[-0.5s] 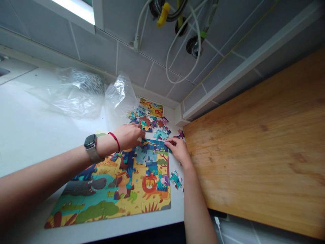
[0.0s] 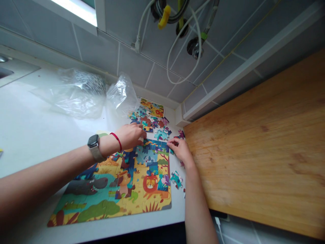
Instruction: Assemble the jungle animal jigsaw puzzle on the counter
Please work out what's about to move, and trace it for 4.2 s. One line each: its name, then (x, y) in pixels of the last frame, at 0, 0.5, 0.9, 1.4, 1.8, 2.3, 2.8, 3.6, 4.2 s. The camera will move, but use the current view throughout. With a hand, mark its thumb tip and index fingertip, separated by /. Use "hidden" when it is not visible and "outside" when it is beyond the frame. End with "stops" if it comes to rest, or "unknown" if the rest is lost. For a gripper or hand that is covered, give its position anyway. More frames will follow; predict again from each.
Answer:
left hand: (142, 143)/(144, 139) (138, 132)/(142, 135) (126, 147)/(132, 135) (130, 148)/(136, 137) (131, 147)/(138, 137) (132, 147)/(138, 136) (127, 149)/(135, 137) (126, 148)/(134, 137) (124, 145)/(136, 135)
right hand: (167, 143)/(167, 144) (167, 143)/(166, 143) (169, 138)/(168, 137) (147, 150)/(143, 144) (148, 149)/(143, 145) (147, 149)/(144, 144) (147, 149)/(144, 144) (165, 137)/(162, 130) (208, 141)/(203, 137)

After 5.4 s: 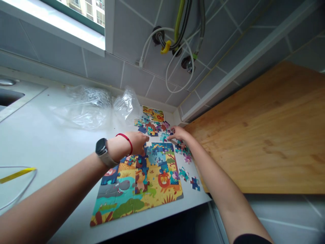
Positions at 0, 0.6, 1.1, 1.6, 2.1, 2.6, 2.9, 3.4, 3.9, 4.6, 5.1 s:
brown and blue puzzle piece: (164, 127) (164, 127) (163, 127) (166, 125) (141, 152) (135, 154) (137, 154) (140, 158) (138, 156) stops
right hand: (167, 140)/(169, 131) (161, 134)/(160, 128) (157, 134)/(158, 127) (166, 126)/(169, 125) (140, 154)/(142, 152) (141, 158)/(136, 147) (142, 165)/(138, 150) (144, 166)/(140, 151) (143, 166)/(140, 151) (143, 166)/(140, 151) (143, 166)/(141, 161)

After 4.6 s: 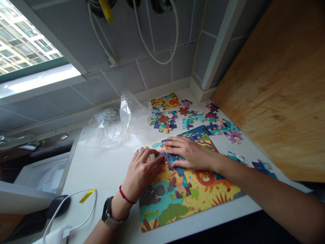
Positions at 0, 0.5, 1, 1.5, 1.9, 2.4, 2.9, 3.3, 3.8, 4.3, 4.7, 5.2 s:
reddish-brown puzzle piece: (164, 119) (164, 119) (164, 119) (164, 119) (164, 119) (164, 116) (173, 107) (181, 113) (181, 113) (187, 109) (158, 151) (156, 155)
left hand: (161, 164)/(163, 159) (161, 165)/(164, 160) (159, 164)/(162, 158) (144, 152)/(146, 151) (145, 151)/(147, 151) (147, 153)/(150, 153) (147, 153)/(150, 154) (148, 155)/(151, 155) (149, 155)/(153, 156) (147, 155)/(151, 155) (159, 164)/(156, 152) (156, 164)/(154, 153)
right hand: (171, 167)/(161, 152) (171, 167)/(168, 162) (170, 161)/(167, 158) (170, 158)/(167, 159) (173, 135)/(169, 131) (159, 123)/(163, 117) (169, 104)/(176, 103) (196, 106)/(197, 105) (184, 117)/(184, 111) (180, 113)/(186, 107) (158, 154)/(168, 147) (162, 149)/(167, 148)

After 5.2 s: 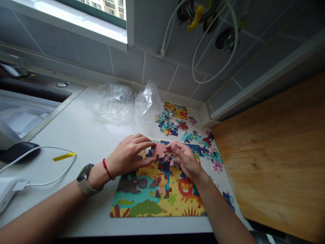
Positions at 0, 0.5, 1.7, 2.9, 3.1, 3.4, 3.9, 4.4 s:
reddish-brown puzzle piece: (159, 150) (158, 169) (155, 168) stops
left hand: (154, 157)/(156, 147) (153, 177)/(154, 169) (153, 156)/(158, 152) (146, 142)/(149, 140) (152, 169)/(157, 152) (151, 171)/(157, 155) (151, 169)/(155, 149) (151, 168)/(155, 150)
right hand: (171, 147)/(169, 148) (170, 149)/(167, 153) (168, 152)/(163, 154) (168, 157)/(166, 142) (173, 148)/(171, 140) (170, 151)/(167, 144) stops

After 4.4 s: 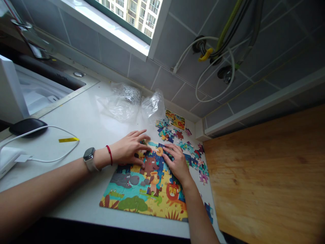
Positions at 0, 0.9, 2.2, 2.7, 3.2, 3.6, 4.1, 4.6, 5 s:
brown and teal puzzle piece: (179, 135) (179, 135) (179, 135) (179, 135) (183, 137) (161, 170) (149, 177) (146, 180) (144, 182)
left hand: (145, 168)/(151, 151) (147, 141)/(151, 141) (138, 128)/(136, 144) (137, 126)/(144, 136) (142, 131)/(144, 139) (148, 163)/(159, 150) (146, 162)/(154, 155) (143, 172)/(154, 161) (143, 173)/(151, 159)
right hand: (164, 153)/(161, 148) (166, 152)/(164, 148) (198, 145)/(195, 142) (181, 140)/(183, 136) (177, 134)/(181, 135) (163, 167)/(162, 161) (154, 166)/(151, 165) (143, 188)/(150, 172) (144, 192)/(146, 175)

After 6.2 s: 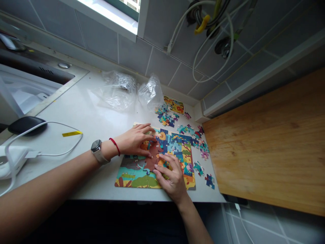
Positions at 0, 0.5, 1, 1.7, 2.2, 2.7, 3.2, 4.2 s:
left hand: (150, 156)/(157, 141) (151, 157)/(157, 141) (154, 136)/(158, 135) (143, 117)/(147, 125) (141, 112)/(143, 124) (143, 114)/(143, 123) (134, 135)/(130, 131) (128, 162)/(136, 150)
right hand: (157, 170)/(153, 167) (158, 169)/(154, 168) (171, 165)/(164, 164) (185, 166)/(185, 182) (196, 169)/(195, 184) (201, 172)/(201, 185) (198, 171)/(192, 177) (196, 169)/(187, 181)

